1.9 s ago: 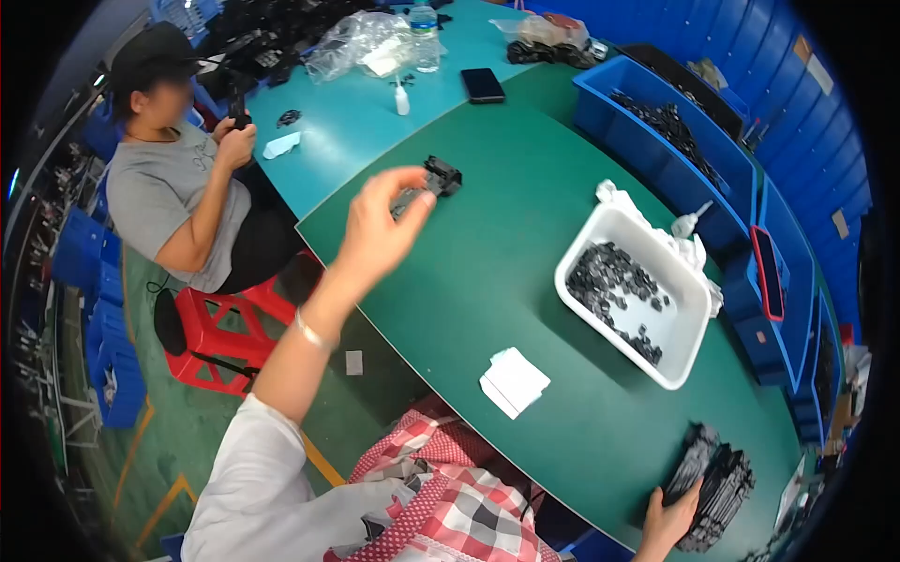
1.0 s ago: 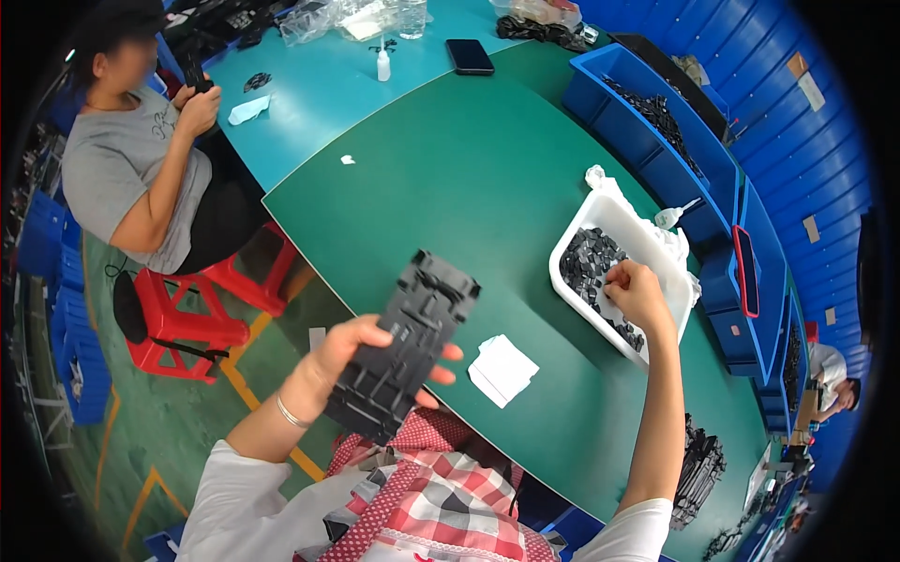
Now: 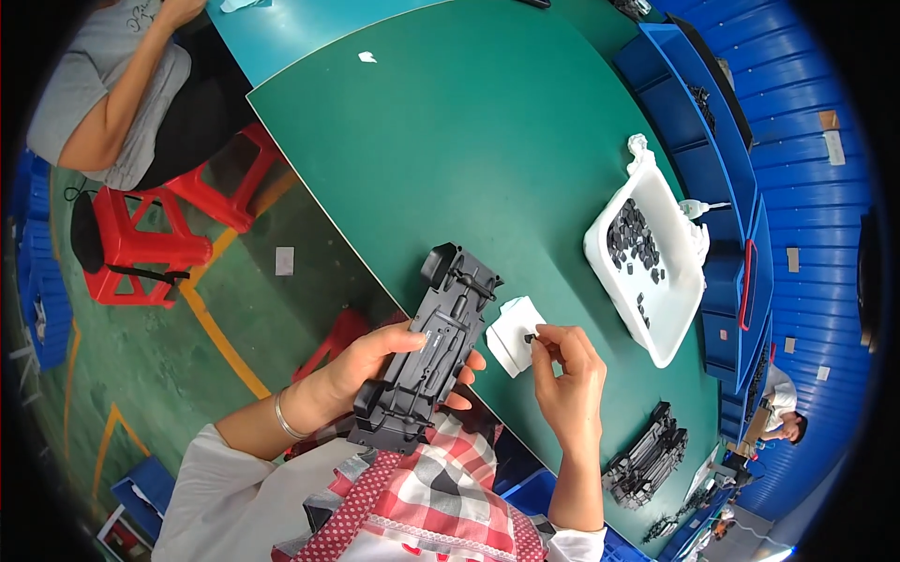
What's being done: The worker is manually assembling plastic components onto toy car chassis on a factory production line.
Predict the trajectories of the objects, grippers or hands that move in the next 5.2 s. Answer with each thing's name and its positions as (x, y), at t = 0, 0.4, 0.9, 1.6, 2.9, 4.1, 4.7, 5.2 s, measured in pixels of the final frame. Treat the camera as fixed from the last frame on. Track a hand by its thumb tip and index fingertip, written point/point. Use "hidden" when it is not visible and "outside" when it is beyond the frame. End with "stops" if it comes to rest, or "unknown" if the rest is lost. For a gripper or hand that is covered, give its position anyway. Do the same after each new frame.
small black plastic piece: (530, 337) (522, 336) (522, 336) (524, 337) (467, 284) (454, 285) stops
left hand: (423, 331)/(473, 340) (423, 332)/(474, 340) (422, 330)/(473, 337) (427, 327)/(475, 337) (429, 319)/(473, 324) (429, 314)/(471, 326) stops
right hand: (542, 345)/(540, 332) (535, 345)/(534, 337) (535, 348)/(533, 338) (537, 346)/(535, 338) (474, 297)/(476, 281) (467, 293)/(461, 281) stops

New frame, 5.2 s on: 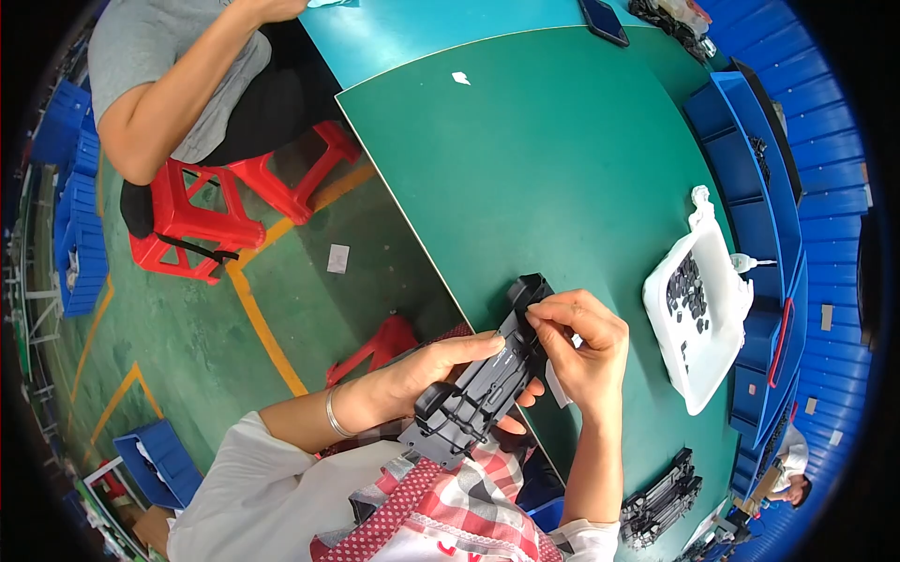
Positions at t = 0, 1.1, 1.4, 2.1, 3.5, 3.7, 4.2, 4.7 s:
black toy car chassis: (485, 372) (495, 370) (498, 373) (494, 374) (486, 393) (484, 393) (484, 393) hidden
small black plastic piece: (527, 312) (539, 295) (537, 296) hidden hidden hidden hidden hidden
left hand: (501, 334)/(537, 363) (505, 304)/(546, 352) (512, 304)/(550, 351) (495, 322)/(543, 352) (480, 350)/(529, 376) stops
right hand: (539, 319)/(534, 307) (548, 305)/(547, 285) (543, 306)/(545, 299) (676, 313)/(680, 312) (584, 380)/(585, 372) stops

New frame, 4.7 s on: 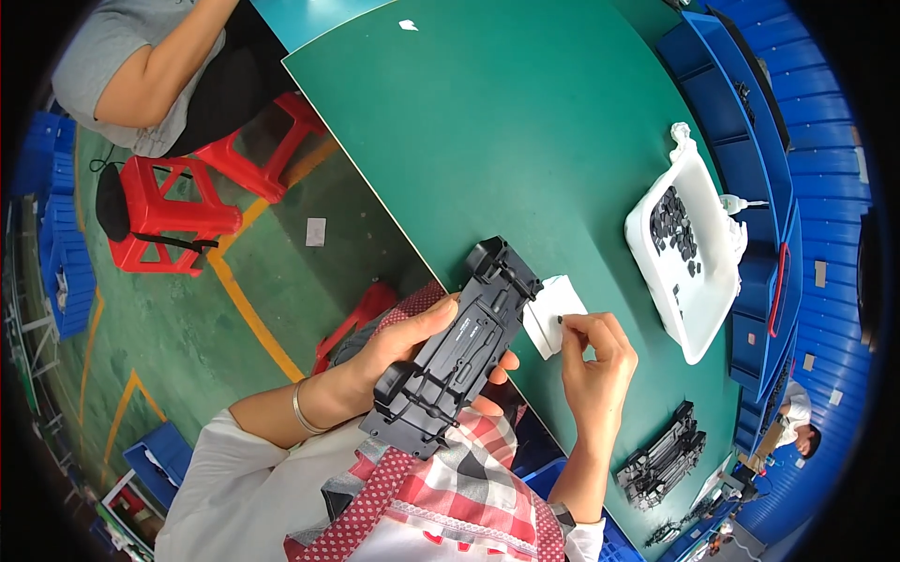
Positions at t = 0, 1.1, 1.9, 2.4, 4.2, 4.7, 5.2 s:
black toy car chassis: hidden (450, 347) (450, 347) hidden (466, 309) (609, 357) (661, 440)
small black plastic piece: (561, 319) (528, 316) (524, 315) hidden hidden hidden hidden
right hand: (572, 333)/(572, 324) (535, 325)/(539, 317) (534, 324)/(536, 318) unknown

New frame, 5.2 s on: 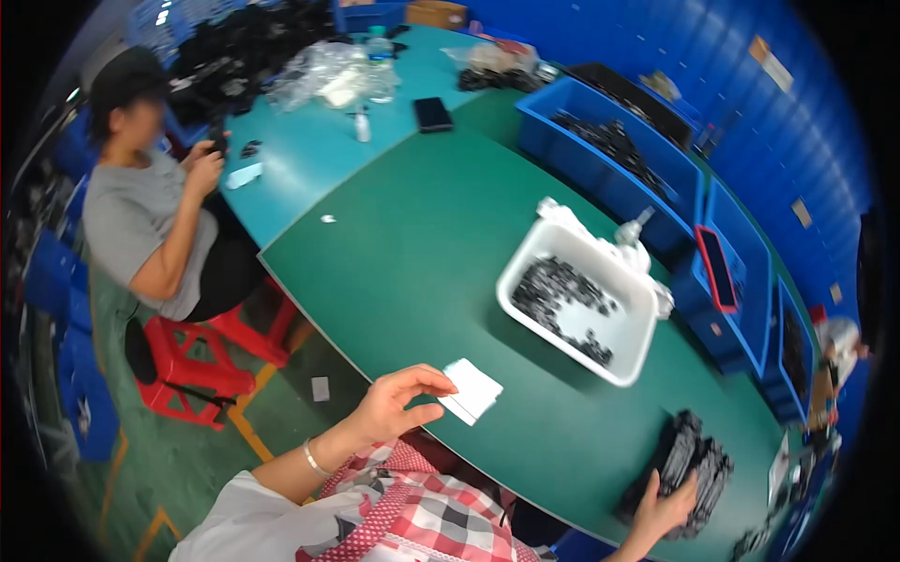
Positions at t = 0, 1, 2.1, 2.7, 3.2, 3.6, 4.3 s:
black plastic sprue with parts: hidden hidden (666, 328) (599, 422) (577, 419) (569, 435) (538, 469)
left hand: (444, 409)/(454, 385) (424, 348)/(417, 350) (433, 376)/(421, 378) (562, 428)/(576, 406) (562, 433)/(568, 428) (545, 448)/(553, 441) (486, 469)/(497, 469)
right hand: (662, 476)/(698, 471) (658, 201)/(659, 201) (683, 330)/(687, 330) (608, 423)/(603, 416) (582, 431)/(583, 414) (562, 442)/(554, 437) (564, 469)/(548, 476)

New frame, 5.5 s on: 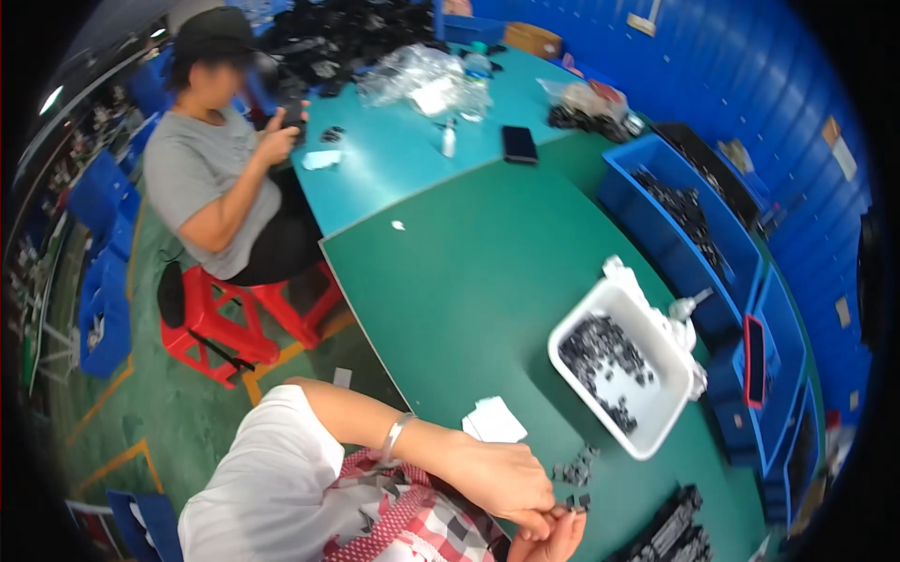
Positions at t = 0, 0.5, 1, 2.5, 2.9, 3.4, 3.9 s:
black plastic sprue with parts: (574, 504) (582, 517) (520, 504) hidden hidden (604, 476) outside
left hand: (532, 524)/(518, 499) (582, 383)/(564, 399) (521, 520)/(497, 499) (559, 499)/(567, 494) (539, 500)/(544, 491) (592, 488)/(594, 465) (517, 496)/(500, 493)
right hand: (565, 511)/(560, 512) (585, 527)/(576, 525) (509, 515)/(498, 513) (694, 345)/(692, 339) (698, 353)/(699, 347) (604, 485)/(613, 475) outside

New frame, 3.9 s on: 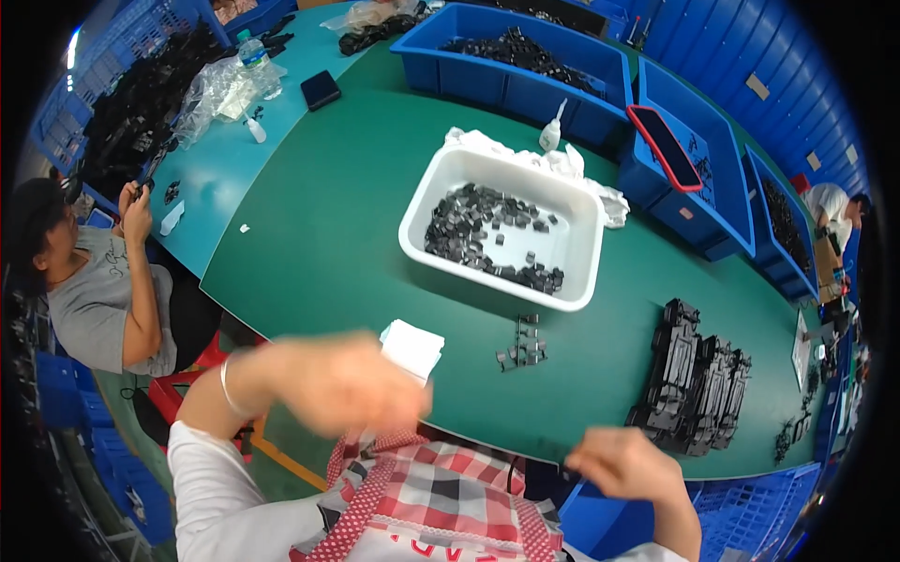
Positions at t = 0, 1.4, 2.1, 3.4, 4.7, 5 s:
black plastic sprue with parts: (527, 330) (527, 330) (527, 330) (538, 388) hidden hidden
black plastic sprue with parts: (520, 355) (520, 355) (520, 355) (520, 355) (504, 359) (514, 375)
left hand: (416, 417)/(408, 420) (484, 228)/(495, 206) (488, 345)/(494, 333) (498, 393)/(503, 341) (483, 350)/(493, 339) (499, 380)/(519, 360)
right hand: (572, 468)/(570, 467) (757, 252)/(750, 255) (519, 347)/(535, 353) (526, 408)/(513, 418) (519, 367)/(537, 361) (508, 378)/(529, 367)

